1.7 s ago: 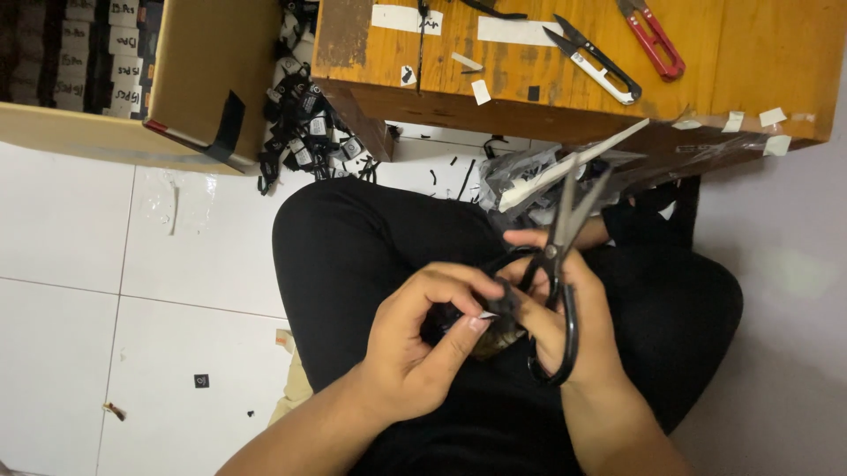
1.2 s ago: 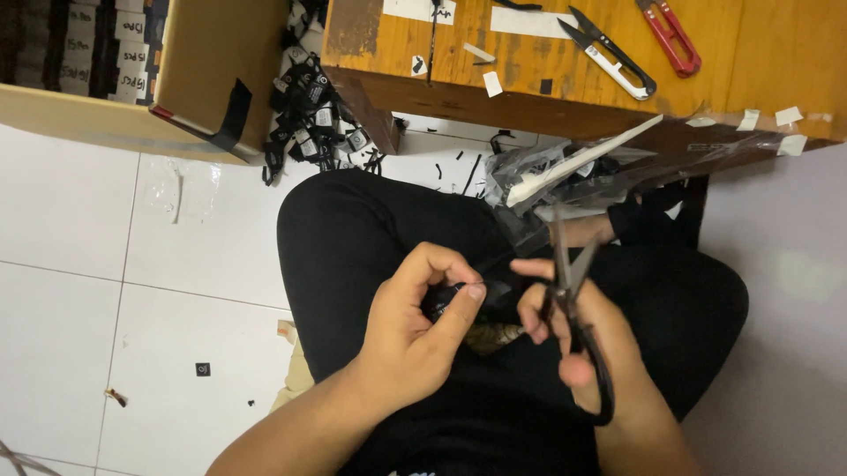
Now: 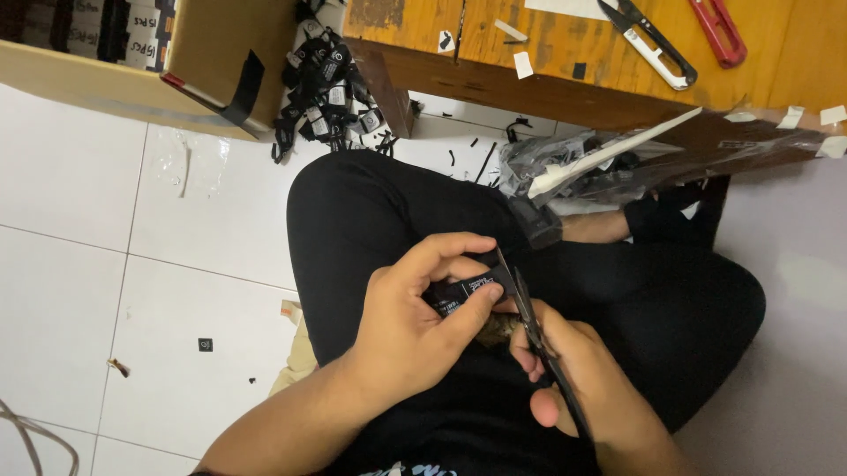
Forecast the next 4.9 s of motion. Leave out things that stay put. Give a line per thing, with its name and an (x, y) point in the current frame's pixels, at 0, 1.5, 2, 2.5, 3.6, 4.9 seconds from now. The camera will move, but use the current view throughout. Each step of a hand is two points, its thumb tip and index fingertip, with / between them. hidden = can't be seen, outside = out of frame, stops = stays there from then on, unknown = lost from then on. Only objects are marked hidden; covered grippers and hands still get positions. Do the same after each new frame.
large black-handled scissors: (531, 324) (589, 267) (617, 271) (627, 256) (615, 248) (604, 242)
bunch of black and white fabric labels: (474, 287) (488, 306) (508, 299) (511, 300) (514, 301) (518, 286)
left hand: (491, 296)/(489, 245) (500, 314)/(518, 290) (509, 321)/(473, 327) (515, 322)/(518, 295) (512, 318)/(517, 308) (504, 319)/(521, 324)
right hand: (546, 413)/(493, 309) (539, 303)/(542, 241) (543, 306)/(564, 236) (556, 297)/(574, 223) (555, 298)/(555, 222) (542, 294)/(545, 221)

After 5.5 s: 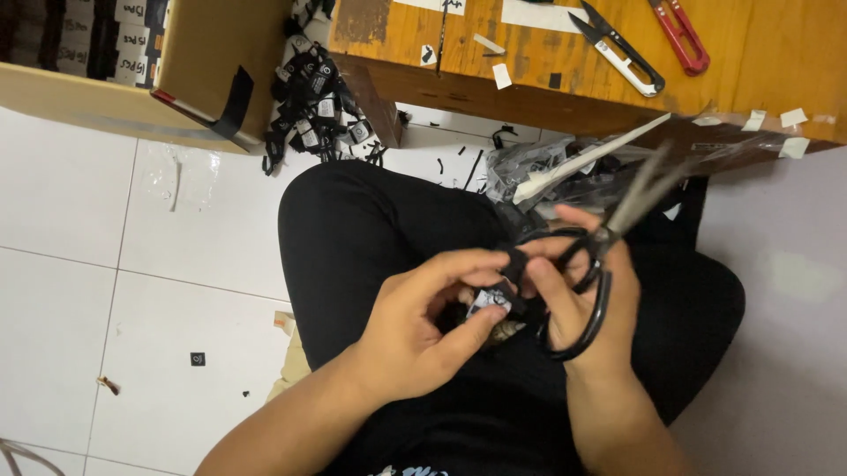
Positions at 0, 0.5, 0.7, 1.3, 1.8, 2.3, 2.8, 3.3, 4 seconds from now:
large black-handled scissors: (601, 239) (601, 269) (598, 280) (581, 283) (532, 316) (512, 325) (507, 323) (503, 320) (538, 298)
bunch of black and white fabric labels: (495, 294) (487, 298) (486, 291) (467, 297) (461, 291) (453, 297) (445, 298) (436, 293) (450, 285)
left hand: (493, 318)/(501, 262) (485, 321)/(498, 265) (494, 305)/(497, 277) (490, 304)/(491, 296) (479, 293)/(485, 283) (477, 292)/(481, 282) (473, 289)/(475, 282) (468, 286)/(468, 278) (467, 288)/(471, 267)
right hand: (535, 267)/(565, 212) (516, 303)/(558, 236) (513, 304)/(556, 242) (504, 307)/(545, 244) (542, 401)/(497, 288) (529, 417)/(482, 282) (511, 402)/(475, 299) (498, 393)/(474, 301) (539, 355)/(502, 280)

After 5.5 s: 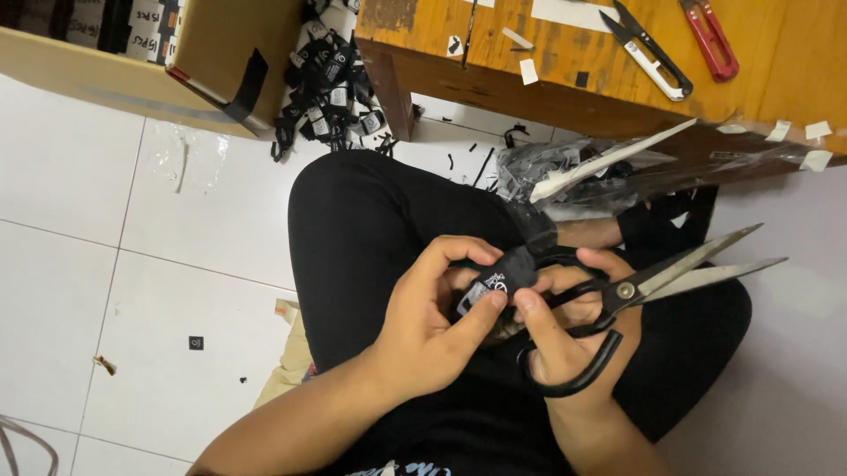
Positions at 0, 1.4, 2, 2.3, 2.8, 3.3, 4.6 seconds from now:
large black-handled scissors: (625, 291) (608, 289) (526, 327) (519, 328) (515, 326) (513, 324) (510, 322)
bunch of black and white fabric labels: (494, 282) (486, 295) (470, 297) (466, 294) (465, 289) stops
left hand: (496, 304)/(490, 260) (494, 301)/(498, 289) (488, 302)/(493, 284) (483, 297)/(488, 275) (481, 291)/(482, 266) (479, 290)/(479, 264) (478, 286)/(477, 260)
right hand: (527, 301)/(589, 253) (519, 304)/(570, 251) (519, 388)/(489, 310) (518, 389)/(492, 286) (520, 390)/(479, 298) (516, 388)/(477, 298) (512, 380)/(478, 326)

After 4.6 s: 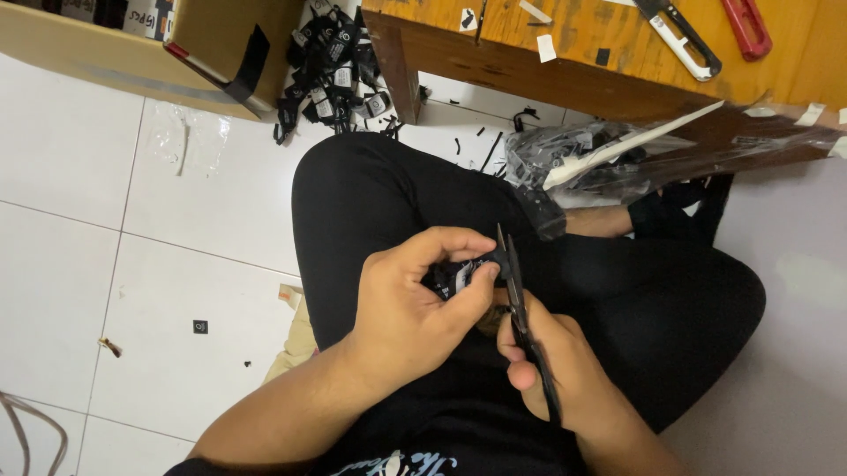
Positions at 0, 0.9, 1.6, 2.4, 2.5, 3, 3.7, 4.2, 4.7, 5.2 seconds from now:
large black-handled scissors: (517, 312) (518, 315) (519, 316) (520, 317) (519, 317) (518, 316) (586, 272) (636, 249) (636, 279) (640, 271)
bunch of black and white fabric labels: (467, 274) (466, 275) (467, 274) (465, 275) (464, 275) (465, 276) (481, 281) (514, 286) (500, 284) (505, 281)
left hand: (486, 274)/(485, 247) (488, 275)/(487, 251) (485, 274)/(488, 247) (486, 274)/(490, 250) (486, 275)/(489, 250) (486, 274)/(488, 250) (489, 283)/(506, 256) (513, 326)/(521, 291) (507, 297)/(509, 269) (513, 294)/(507, 280)
right hand: (521, 372)/(483, 316) (523, 376)/(481, 300) (534, 389)/(481, 305) (533, 388)/(482, 297) (530, 385)/(482, 298) (524, 380)/(486, 326) (551, 296)/(545, 252) (547, 279)/(585, 225) (535, 291)/(590, 244) (546, 288)/(591, 238)

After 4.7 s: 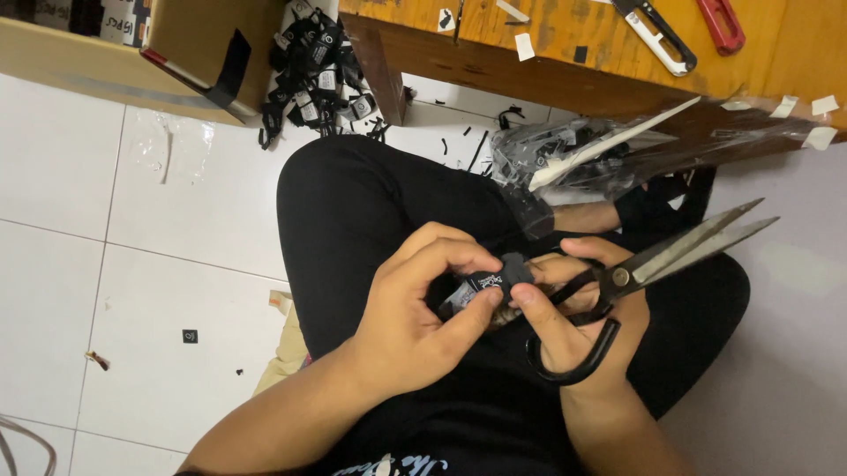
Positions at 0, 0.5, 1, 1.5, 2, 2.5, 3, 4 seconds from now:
large black-handled scissors: (619, 276) (622, 268) (628, 256) (622, 248) (573, 249) (527, 326) (518, 323) (515, 319)
bunch of black and white fabric labels: (486, 284) (490, 281) (504, 285) (505, 290) (489, 292) (463, 285) (457, 285) (450, 283)
left hand: (492, 297)/(493, 270) (498, 294)/(492, 281) (499, 296)/(496, 278) (499, 295)/(494, 286) (485, 291)/(481, 272) (487, 286)/(471, 250) (482, 280)/(465, 244) (479, 276)/(461, 239)
right hand: (521, 291)/(574, 243) (532, 287)/(574, 236) (546, 285)/(573, 229) (549, 283)/(565, 226) (542, 299)/(525, 235) (557, 408)/(486, 306) (539, 401)/(476, 309) (520, 389)/(481, 310)

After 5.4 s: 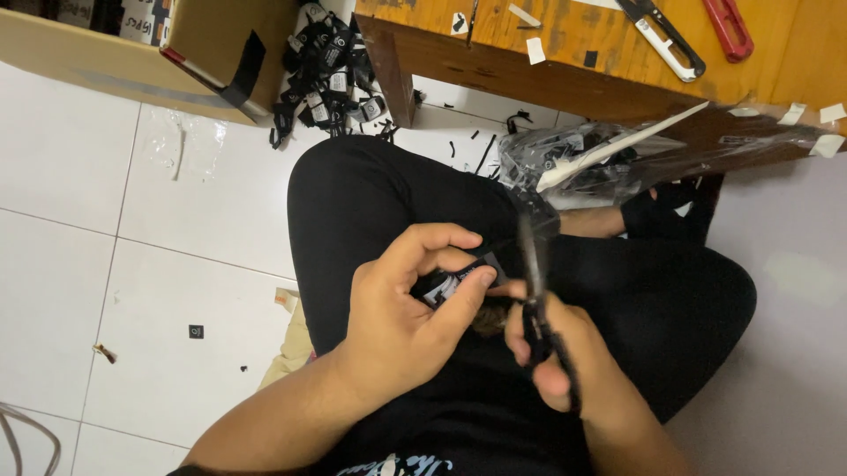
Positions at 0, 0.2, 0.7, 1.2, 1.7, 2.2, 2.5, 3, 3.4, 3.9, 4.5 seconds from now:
large black-handled scissors: (536, 301) (567, 279) (631, 252) (636, 268) (621, 262) (598, 239) (568, 279) (529, 325) (521, 318) (515, 317) (514, 317)
bunch of black and white fabric labels: (459, 280) (470, 280) (502, 303) (500, 293) (510, 293) (500, 295) (487, 290) (463, 287) (457, 282) (451, 280) (449, 280)
left hand: (483, 277)/(472, 240) (491, 284)/(488, 250) (521, 332)/(525, 294) (518, 310)/(504, 279) (509, 298)/(497, 286) (511, 304)/(500, 291) (495, 290)/(484, 264) (490, 290)/(476, 239) (487, 279)/(467, 235) (480, 275)/(463, 231) (479, 275)/(463, 231)
right hand: (550, 379)/(497, 291) (555, 317)/(522, 253) (547, 285)/(577, 220) (545, 300)/(580, 230) (538, 302)/(564, 226) (534, 294)/(545, 221) (560, 337)/(517, 237) (558, 439)/(490, 321) (550, 425)/(479, 291) (551, 407)/(471, 290) (549, 396)/(470, 296)

